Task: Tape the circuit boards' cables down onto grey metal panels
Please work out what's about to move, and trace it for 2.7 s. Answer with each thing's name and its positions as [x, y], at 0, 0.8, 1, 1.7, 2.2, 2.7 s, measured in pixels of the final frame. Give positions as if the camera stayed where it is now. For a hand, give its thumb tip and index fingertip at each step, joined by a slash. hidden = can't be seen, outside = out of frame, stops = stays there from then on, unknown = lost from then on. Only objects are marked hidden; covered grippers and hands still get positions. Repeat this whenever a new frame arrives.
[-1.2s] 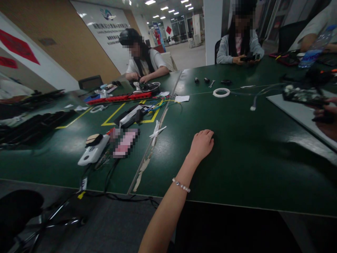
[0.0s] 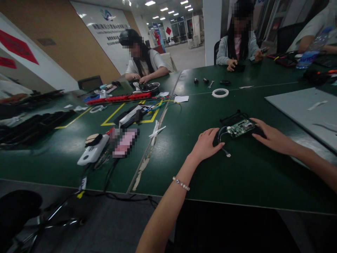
white tape strip: [318, 105] [315, 107] [310, 107] [283, 107] [258, 107] [214, 144]
left hand: [224, 143]/[221, 129] [211, 139]/[219, 132] [211, 139]/[219, 132] [212, 139]/[219, 134] [215, 138]/[220, 135] [221, 130]/[221, 131]
right hand: [254, 136]/[252, 119] [304, 109]/[315, 105] unknown

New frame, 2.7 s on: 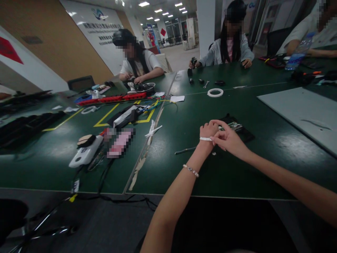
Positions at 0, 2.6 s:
white tape strip: [316, 124] [261, 114]
right hand: [212, 141]/[211, 122] [269, 117]/[270, 119]

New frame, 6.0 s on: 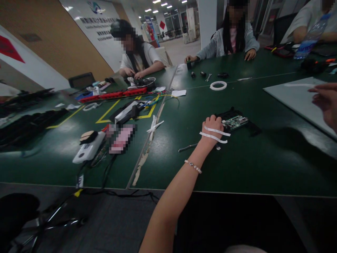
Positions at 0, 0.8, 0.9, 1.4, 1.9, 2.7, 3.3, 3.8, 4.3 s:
grey metal panel: [311, 103] [311, 103] [311, 103] [311, 103] [321, 103] [322, 103] [320, 104] [317, 109] [313, 115]
left hand: [221, 124]/[220, 122] [225, 127]/[220, 121] [225, 127]/[220, 121] [223, 124]/[220, 122] [224, 125]/[220, 123] [234, 131]/[221, 111] [234, 130]/[221, 109] [233, 127]/[219, 106] [233, 127]/[219, 107]

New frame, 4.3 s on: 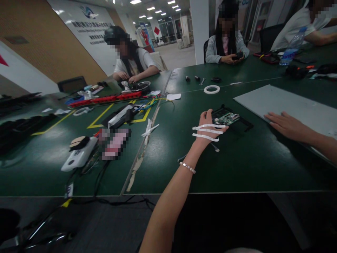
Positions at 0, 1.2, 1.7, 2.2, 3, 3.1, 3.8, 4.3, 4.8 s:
grey metal panel: [298, 116] hidden hidden [249, 130] [236, 133] [235, 133] [232, 133] stops
circuit board with black bracket and cables: [227, 119] [229, 122] [233, 126] [233, 127] [228, 127] [227, 127] [225, 127] [225, 127] hidden
left hand: [227, 129]/[213, 110] [228, 131]/[216, 113] [232, 136]/[222, 114] [230, 138]/[222, 115] [225, 138]/[218, 116] stops

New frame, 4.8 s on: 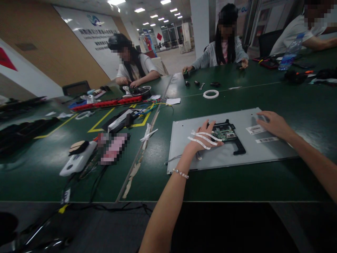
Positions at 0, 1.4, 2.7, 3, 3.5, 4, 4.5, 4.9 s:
white tape strip: hidden [208, 133] [205, 134] [206, 134] [206, 134] [207, 134] [210, 131] [229, 112]
right hand: [258, 121]/[257, 115] [214, 130]/[214, 133] [234, 120]/[230, 116] [222, 130]/[219, 129] [215, 139]/[217, 140] [218, 137]/[219, 138] [223, 132]/[224, 133] [239, 115]/[239, 116]

